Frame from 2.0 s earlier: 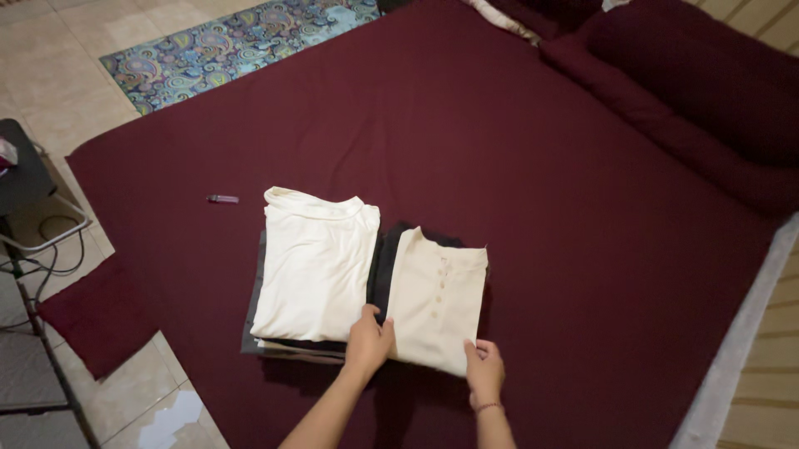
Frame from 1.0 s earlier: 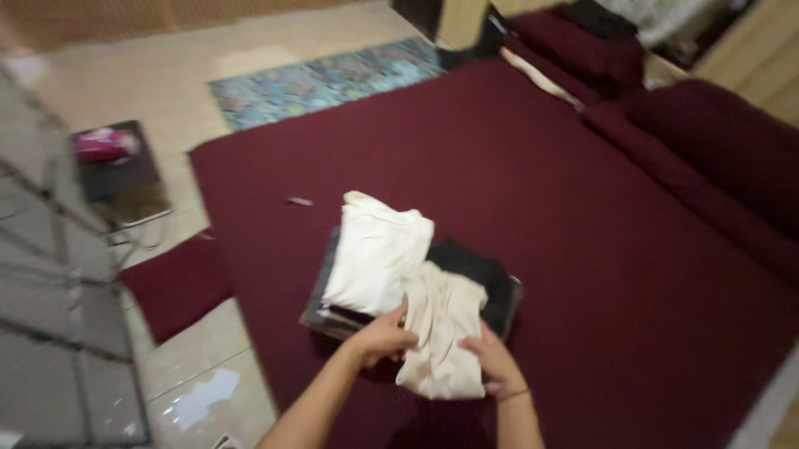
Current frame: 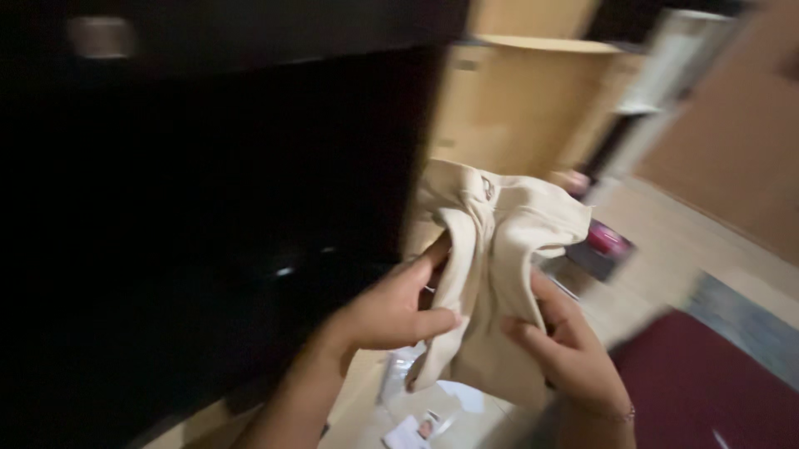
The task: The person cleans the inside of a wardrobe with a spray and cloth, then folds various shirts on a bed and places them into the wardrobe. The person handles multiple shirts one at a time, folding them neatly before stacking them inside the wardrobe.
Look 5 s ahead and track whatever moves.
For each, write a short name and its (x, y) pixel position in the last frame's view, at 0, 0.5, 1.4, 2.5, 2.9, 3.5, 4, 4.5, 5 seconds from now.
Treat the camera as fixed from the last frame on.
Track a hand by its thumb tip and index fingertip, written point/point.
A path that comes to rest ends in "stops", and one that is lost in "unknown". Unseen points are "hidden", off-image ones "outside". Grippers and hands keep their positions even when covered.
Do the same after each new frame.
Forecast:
cream buttoned top: (492, 281) (246, 200) (244, 175) (235, 159) (237, 156) (231, 157) (244, 185) stops
left hand: (461, 320)/(463, 222) (232, 216)/(210, 176) (223, 208)/(212, 203) (247, 185)/(239, 195) (257, 213)/(258, 215) (273, 209)/(263, 213) (430, 294)/(447, 249) outside outside
right hand: (508, 325)/(504, 264) (279, 187)/(262, 160) (318, 172)/(313, 159) (245, 224)/(271, 190) (253, 226)/(268, 166) (269, 232)/(284, 194) (414, 286)/(411, 258) outside outside

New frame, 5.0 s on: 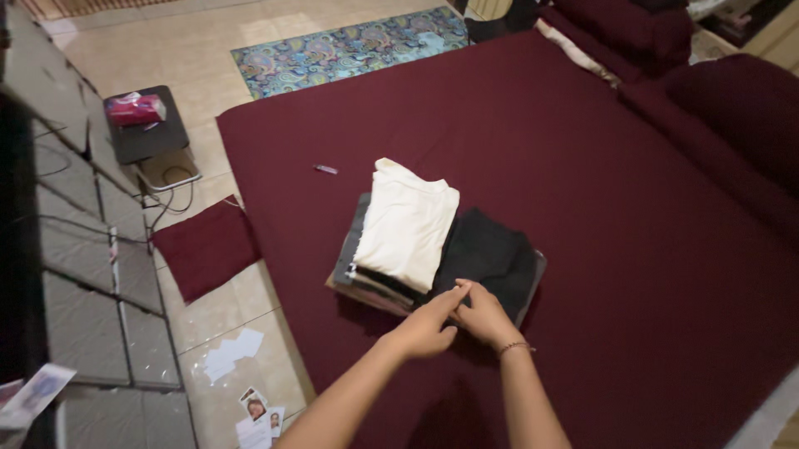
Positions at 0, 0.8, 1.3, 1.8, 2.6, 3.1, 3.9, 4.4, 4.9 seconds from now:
black folded garment: (489, 262) (483, 263) (476, 297) (470, 322) (106, 438) hidden hidden hidden hidden
left hand: (450, 330)/(465, 284) (446, 302)/(435, 277) (439, 305)/(439, 279) (442, 322)/(447, 283) outside unknown
right hand: (452, 303)/(460, 281) (477, 300)/(473, 281) (496, 323)/(503, 318) (505, 335)/(495, 341) (143, 375)/(105, 329) unknown

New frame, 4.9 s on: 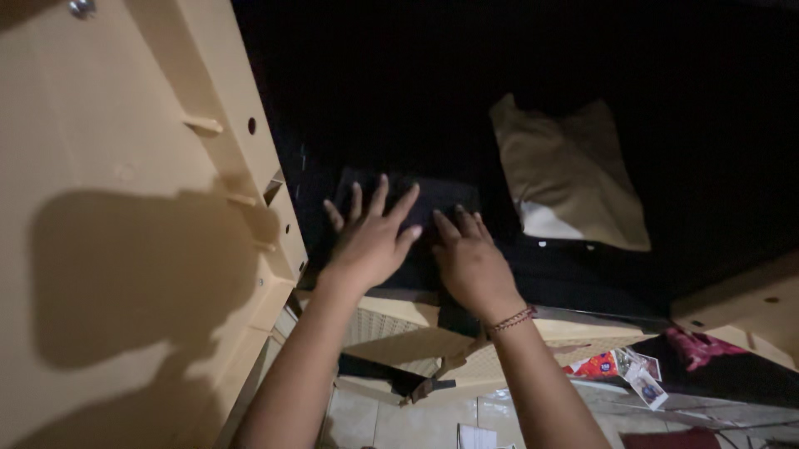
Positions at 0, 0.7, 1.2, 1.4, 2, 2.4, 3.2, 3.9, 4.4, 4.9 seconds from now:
left hand: (414, 228)/(413, 185) (403, 230)/(413, 201) (416, 239)/(422, 197) (482, 282)/(508, 234) outside outside outside outside outside outside
right hand: (438, 249)/(438, 210) (471, 245)/(475, 213) (436, 268)/(437, 226) (492, 296)/(500, 244) outside outside outside outside outside outside

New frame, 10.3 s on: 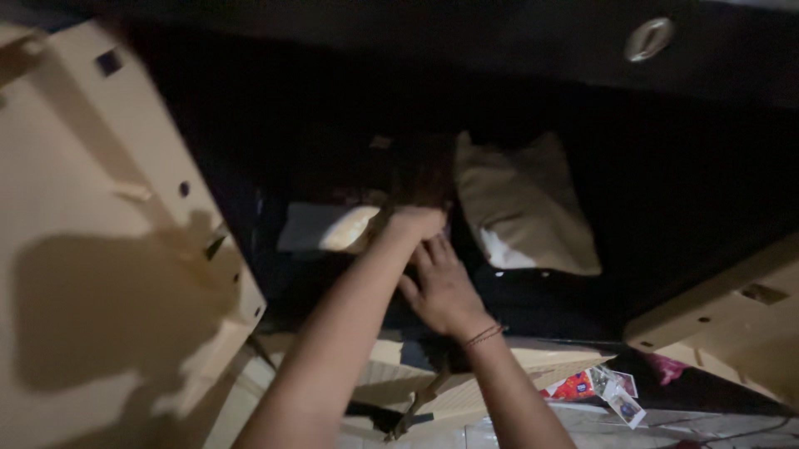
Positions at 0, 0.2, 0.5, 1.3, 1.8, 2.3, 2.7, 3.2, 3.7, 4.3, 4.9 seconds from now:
left hand: (449, 200)/(448, 172) (435, 172)/(431, 148) (413, 191)/(406, 170) (450, 211)/(444, 210) (482, 182)/(478, 156) (501, 221)/(506, 198) (631, 357)/(632, 337) outside unknown
right hand: (399, 280)/(413, 236) (400, 280)/(418, 231) (396, 274)/(419, 226) (460, 268)/(483, 226) (501, 274)/(511, 244) (532, 273)/(526, 225) (584, 398)/(593, 356) outside unknown

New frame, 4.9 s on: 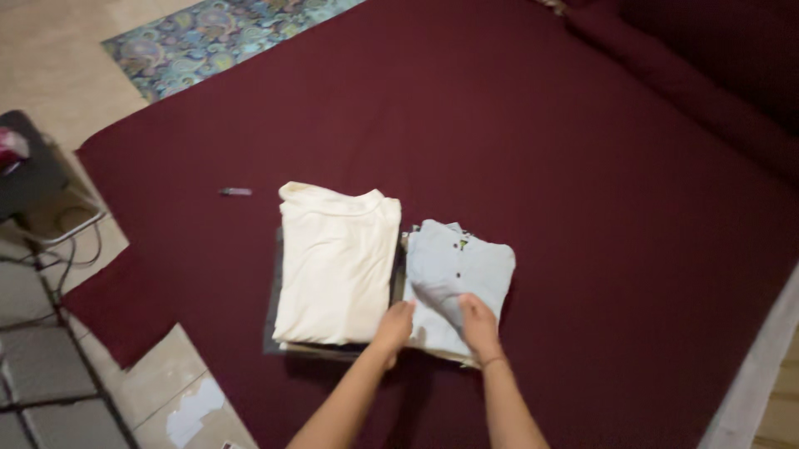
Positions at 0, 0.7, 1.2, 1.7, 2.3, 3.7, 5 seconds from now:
light blue buttoned shirt: (458, 277) (449, 303) (432, 313) outside hidden hidden hidden
left hand: (411, 304)/(416, 311) (425, 329)/(431, 299) (383, 340)/(397, 287) outside unknown
right hand: (459, 300)/(455, 300) (481, 338)/(472, 348) (478, 293)/(456, 284) (87, 414)/(93, 357) unknown

